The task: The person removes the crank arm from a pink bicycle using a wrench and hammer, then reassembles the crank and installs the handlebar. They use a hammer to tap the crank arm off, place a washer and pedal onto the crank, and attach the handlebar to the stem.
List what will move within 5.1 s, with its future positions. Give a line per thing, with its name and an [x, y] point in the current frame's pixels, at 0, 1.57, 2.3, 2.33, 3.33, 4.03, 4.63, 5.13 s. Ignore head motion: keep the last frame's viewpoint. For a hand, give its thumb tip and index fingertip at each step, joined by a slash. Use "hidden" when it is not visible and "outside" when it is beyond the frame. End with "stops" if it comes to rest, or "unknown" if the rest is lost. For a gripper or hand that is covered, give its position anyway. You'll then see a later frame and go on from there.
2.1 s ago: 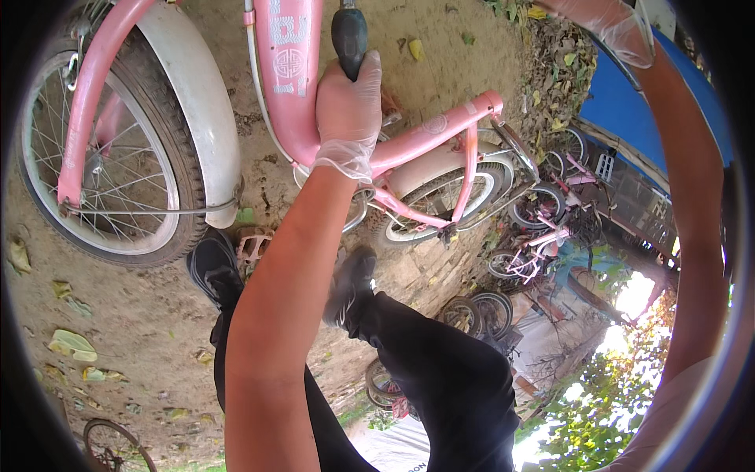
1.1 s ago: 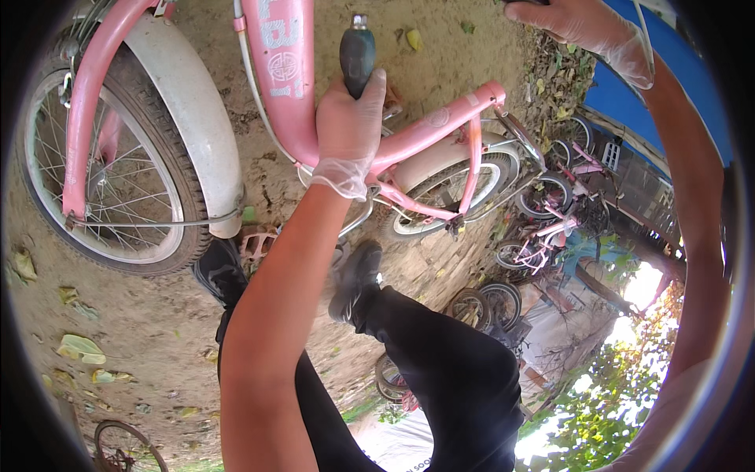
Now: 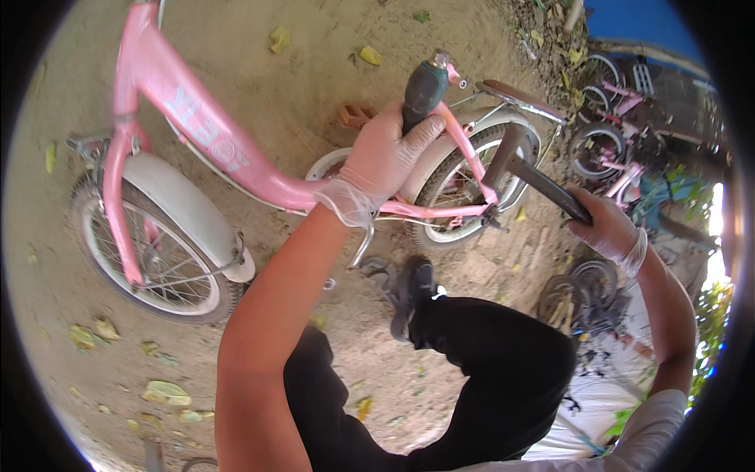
screwdriver with dark green handle: [422, 97] [444, 86] [438, 86] [437, 87] [460, 284] [381, 262] [387, 259] [390, 250]
long-handled hammer: [543, 183] [550, 164] [562, 102] [575, 107] [552, 247] [444, 310] [429, 313] [430, 311]
left hand: [436, 119]/[424, 115] [453, 111]/[425, 111] [444, 108]/[420, 110] [444, 108]/[421, 110] [454, 274]/[450, 268] [374, 268]/[372, 248] [382, 266]/[377, 245] [384, 259]/[380, 235]
right hand: [571, 225]/[568, 194] [542, 176]/[543, 155] [564, 121]/[561, 105] [566, 117]/[563, 103] [545, 254]/[559, 238] [433, 326]/[442, 313] [419, 328]/[426, 315] [421, 318]/[419, 309]

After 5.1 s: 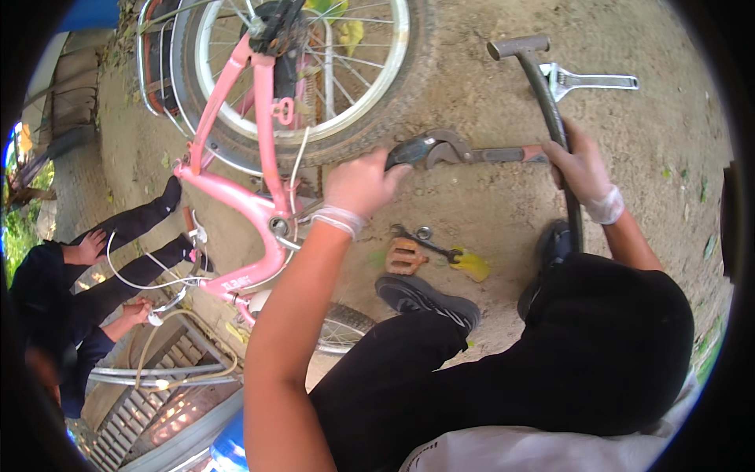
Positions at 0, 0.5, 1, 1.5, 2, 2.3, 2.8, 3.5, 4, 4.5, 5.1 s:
screwdriver with dark green handle: [406, 153] [403, 145] [409, 141] [408, 143] [407, 142] [398, 143] [400, 149] [417, 153] [409, 150] [407, 153] [500, 233]
long-handled hammer: [552, 118] [598, 149] [512, 186] [517, 180] [505, 187] [480, 202] [502, 189] [511, 184] [505, 199] [510, 195] [513, 177]
left hand: [406, 170]/[380, 162] [405, 161]/[378, 157] [409, 159]/[381, 158] [409, 160]/[380, 159] [407, 160]/[379, 158] [406, 160]/[378, 158] [399, 165]/[373, 160] [412, 174]/[384, 167] [404, 170]/[381, 165] [400, 174]/[378, 169] [472, 257]/[450, 236]
right hand: [545, 146]/[546, 129] [580, 164]/[584, 153] [496, 206]/[506, 175] [504, 195]/[515, 163] [501, 200]/[509, 171] [485, 213]/[494, 178] [494, 203]/[504, 171] [500, 194]/[506, 169] [493, 214]/[500, 185] [500, 205]/[507, 179] [503, 188]/[511, 164]

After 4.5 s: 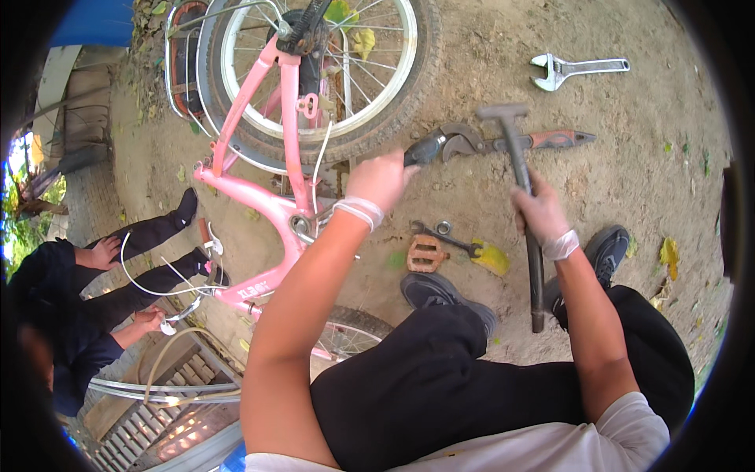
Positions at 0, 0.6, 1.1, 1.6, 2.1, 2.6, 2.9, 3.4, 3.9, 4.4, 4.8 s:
screwdriver with dark green handle: [421, 152] [517, 214] [477, 219] stops
long-handled hammer: [523, 183] [523, 166] [531, 137] stops
metal bearing ring: hidden hidden hidden [308, 233] [366, 256] [442, 250] [477, 251] [462, 259] [463, 333] [457, 343] [447, 341]
left hand: [416, 171]/[395, 168] [494, 237]/[471, 219] [468, 238]/[462, 233] [318, 233]/[330, 223] [362, 247]/[372, 236] [447, 259]/[447, 236] [474, 258]/[477, 238] [472, 266]/[466, 242] [472, 317]/[464, 299] [482, 321]/[455, 322] [465, 321]/[443, 328]
right hand: [514, 192]/[518, 169] [515, 176]/[520, 155] [379, 190]/[401, 180] [320, 220]/[339, 232] [378, 233]/[385, 240] [452, 219]/[446, 244] [489, 230]/[485, 270] [475, 248]/[474, 248] [472, 303]/[478, 298] [467, 316]/[472, 311] [423, 206]/[426, 192]

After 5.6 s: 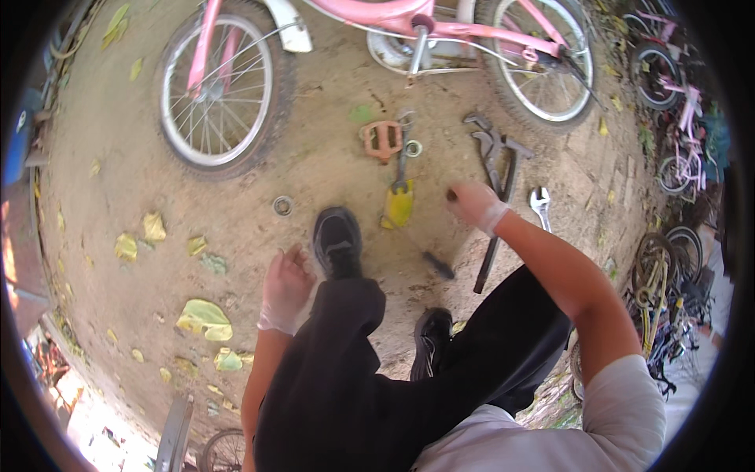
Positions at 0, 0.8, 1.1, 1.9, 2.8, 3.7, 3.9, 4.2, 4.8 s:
orange pedal: [382, 138] [382, 138] [382, 138] [382, 138] [382, 138] [382, 138] [382, 138] [382, 138] [384, 176]
shiny metal cone nut: [413, 149] [413, 160] [352, 207] [312, 223] [304, 237] [290, 230] [273, 223] [279, 205] [285, 203]
left hand: [305, 253]/[306, 247] [333, 234]/[334, 225] [333, 206]/[348, 203] [309, 240]/[315, 226] [302, 246]/[312, 240] [287, 238]/[289, 233] [279, 221]/[274, 221] [293, 212]/[286, 210] [305, 206]/[280, 188]
right hand: [447, 203]/[451, 195] [414, 167]/[420, 151] [351, 220]/[358, 199] [338, 239]/[321, 198] [323, 266]/[307, 214] [330, 250]/[332, 217] [348, 237]/[350, 210] [359, 223]/[364, 197] [390, 180]/[390, 165]

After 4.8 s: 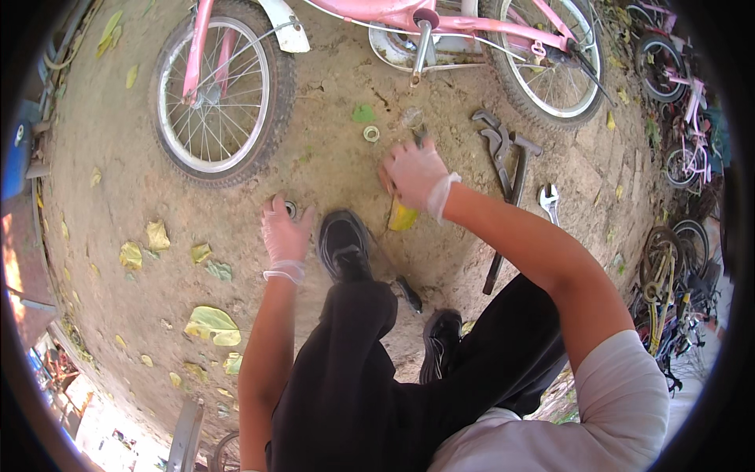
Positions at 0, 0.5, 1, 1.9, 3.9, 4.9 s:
dark open-end wrench: [419, 136] [419, 136] [419, 136] [419, 136] [419, 136] [426, 165]
flat metal washer: [372, 133] [372, 135] [401, 140] [406, 92] [420, 26] hidden
left hand: [309, 210]/[284, 193] [335, 225]/[315, 207] [356, 206]/[347, 193] [394, 96]/[394, 86] [415, 67]/[414, 73] [362, 151]/[355, 149]
right hand: [396, 182]/[396, 166] [371, 140]/[378, 134] [409, 139]/[398, 142] [412, 94]/[407, 86] [427, 41]/[420, 19] [423, 170]/[430, 171]

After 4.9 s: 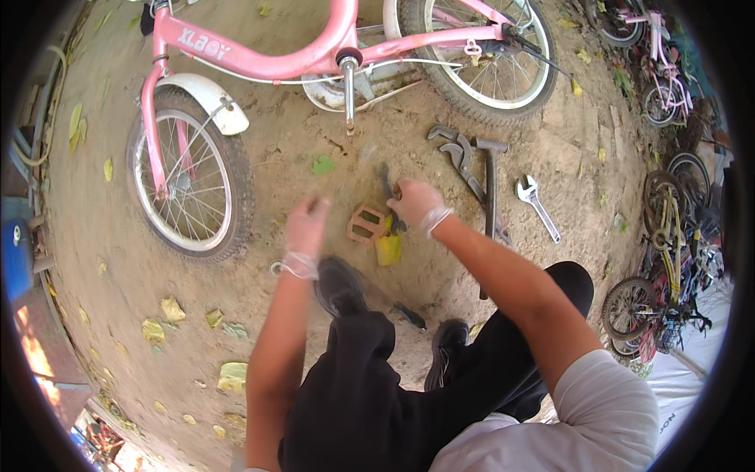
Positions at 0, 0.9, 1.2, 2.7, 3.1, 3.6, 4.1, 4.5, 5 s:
orange pedal: [367, 224] [348, 177] [342, 158] [343, 135] [351, 136] [359, 137] [370, 131] [361, 131] [350, 131]
dark open-end wrench: [392, 198] [397, 222] [399, 224] [299, 177] [309, 170] [344, 142] [356, 96] [373, 117] [393, 140]
left hand: [329, 200]/[324, 197] [316, 168]/[333, 177] [309, 142]/[326, 156] [328, 124]/[322, 117] [340, 123]/[328, 116] [358, 129]/[336, 117] [373, 141]/[352, 122] [354, 158]/[338, 122] [350, 158]/[337, 121]
right hand: [393, 200]/[400, 198] [367, 162]/[359, 163] [356, 146]/[353, 154] [302, 181]/[297, 179] [315, 175]/[308, 173] [373, 156]/[366, 156] [388, 59]/[380, 61] [252, 92]/[254, 92] [402, 120]/[395, 115]

